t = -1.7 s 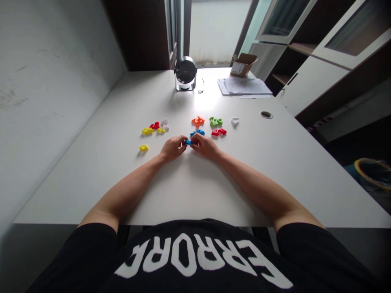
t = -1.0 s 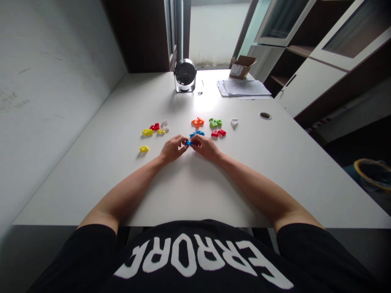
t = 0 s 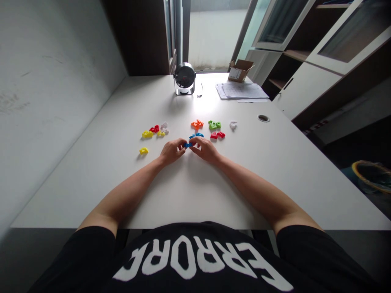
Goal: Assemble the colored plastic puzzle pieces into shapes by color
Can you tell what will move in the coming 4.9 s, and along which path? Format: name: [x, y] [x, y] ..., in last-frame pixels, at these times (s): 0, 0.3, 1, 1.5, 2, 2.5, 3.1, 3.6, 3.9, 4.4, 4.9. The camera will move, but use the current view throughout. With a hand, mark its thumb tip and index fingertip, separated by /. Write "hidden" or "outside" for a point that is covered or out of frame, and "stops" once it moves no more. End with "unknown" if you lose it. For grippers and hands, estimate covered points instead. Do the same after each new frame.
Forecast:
blue plastic puzzle piece: [188, 146] [188, 146] [190, 146] [189, 147] [188, 144] [188, 144] [205, 133] [216, 133] [215, 133] [210, 133] [199, 137]
right hand: [191, 147]/[190, 145] [190, 147]/[190, 146] [192, 146]/[192, 146] [190, 147]/[190, 147] [190, 145]/[189, 143] [191, 145]/[190, 144] [205, 136]/[204, 134] [215, 134]/[215, 131] [214, 134]/[215, 132] [210, 134]/[210, 132] [198, 138]/[197, 136]

